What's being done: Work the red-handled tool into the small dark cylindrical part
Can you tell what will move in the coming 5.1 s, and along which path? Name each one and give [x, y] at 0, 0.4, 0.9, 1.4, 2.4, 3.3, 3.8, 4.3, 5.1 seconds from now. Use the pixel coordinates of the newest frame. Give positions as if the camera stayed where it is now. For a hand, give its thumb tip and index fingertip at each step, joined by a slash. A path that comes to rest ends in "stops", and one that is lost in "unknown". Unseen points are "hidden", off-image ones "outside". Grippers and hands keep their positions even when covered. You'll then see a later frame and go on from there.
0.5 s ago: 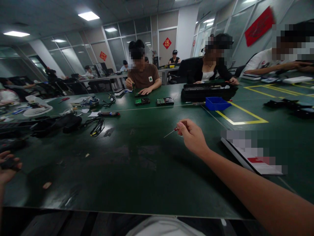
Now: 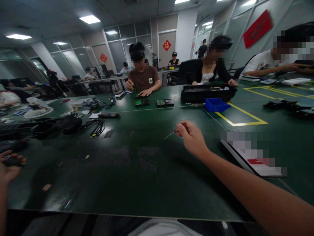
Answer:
small dark cylindrical part: hidden hidden [128, 133] [161, 138] stops
right hand: [178, 125]/[176, 129] [177, 125]/[175, 129] [173, 128]/[172, 132] [173, 131]/[171, 130] [177, 127]/[176, 128] [175, 130]/[172, 133] [180, 123]/[177, 126] [184, 119]/[181, 123] [181, 121]/[179, 125]

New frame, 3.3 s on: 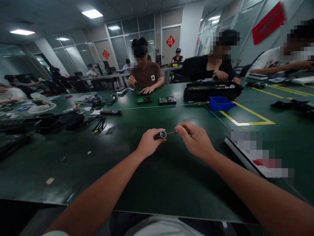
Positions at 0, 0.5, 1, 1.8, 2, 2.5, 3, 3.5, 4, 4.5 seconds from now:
red-handled screwdriver: [176, 132] [178, 127] [180, 126] [179, 127] [179, 127] [178, 130] [179, 129] [179, 127] [177, 130] [179, 127]
right hand: [178, 128]/[175, 131] [184, 121]/[180, 124] [188, 117]/[184, 121] [185, 120]/[182, 124] [185, 120]/[182, 124] [184, 122]/[180, 125] [186, 118]/[183, 124] [186, 119]/[183, 123] [182, 124]/[179, 125] [184, 119]/[181, 124]

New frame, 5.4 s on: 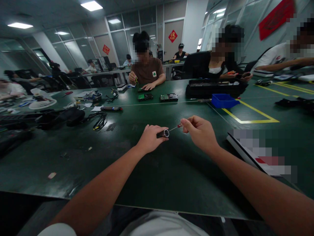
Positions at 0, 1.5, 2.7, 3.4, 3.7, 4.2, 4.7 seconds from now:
red-handled screwdriver: [179, 126] [180, 123] [178, 126] [179, 123] [182, 124] [184, 120] [183, 121]
small dark cylindrical part: [163, 134] [163, 132] [163, 133] [161, 131] [160, 130] [155, 125] hidden
left hand: [167, 139]/[169, 129] [167, 137]/[168, 127] [167, 137]/[168, 128] [165, 134]/[166, 125] [164, 134]/[165, 125] [160, 129]/[159, 121] [166, 137]/[165, 131]
right hand: [182, 119]/[182, 125] [185, 117]/[183, 120] [181, 123]/[181, 118] [185, 118]/[181, 121] [189, 115]/[186, 119] stops

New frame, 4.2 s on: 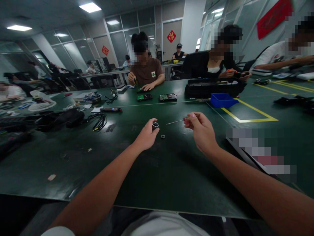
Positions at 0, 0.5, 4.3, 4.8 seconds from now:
left hand: [159, 129]/[158, 121] [165, 137]/[164, 132] unknown

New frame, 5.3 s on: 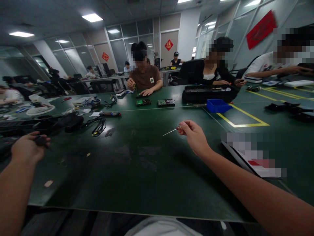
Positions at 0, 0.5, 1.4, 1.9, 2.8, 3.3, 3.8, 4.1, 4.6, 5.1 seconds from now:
red-handled screwdriver: [177, 129] [174, 131] [173, 131] [172, 133] [175, 130] stops
small dark cylindrical part: [41, 141] [132, 124] [157, 137] [157, 137] [158, 136] [157, 137] [158, 138] [158, 140] [158, 138] [154, 133]
left hand: [40, 135]/[42, 133] [139, 128]/[138, 121] [160, 142]/[162, 133] [160, 141]/[162, 132] [161, 140]/[163, 131] [161, 141]/[163, 131] [162, 143]/[163, 132] [162, 143]/[164, 133] [161, 143]/[163, 133] [157, 136]/[157, 128]
right hand: [180, 122]/[178, 125] [176, 126]/[174, 129] [177, 127]/[174, 127] [172, 132]/[176, 134] [181, 122]/[178, 126] [183, 121]/[179, 125] [180, 125]/[177, 127] stops

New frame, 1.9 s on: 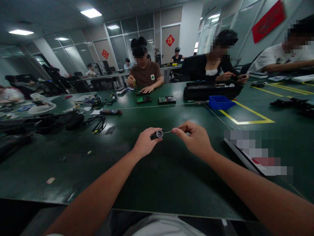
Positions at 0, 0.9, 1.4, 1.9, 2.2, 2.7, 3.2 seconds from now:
red-handled screwdriver: [173, 131] [176, 127] stops
left hand: [161, 139]/[163, 130] [162, 138]/[164, 129] [162, 139]/[164, 129] [163, 140]/[164, 130] [163, 141]/[165, 131] [162, 140]/[164, 131] [158, 134]/[158, 125]
right hand: [173, 129]/[177, 132] [183, 119]/[179, 123] [185, 118]/[180, 122] [182, 123]/[178, 125] stops

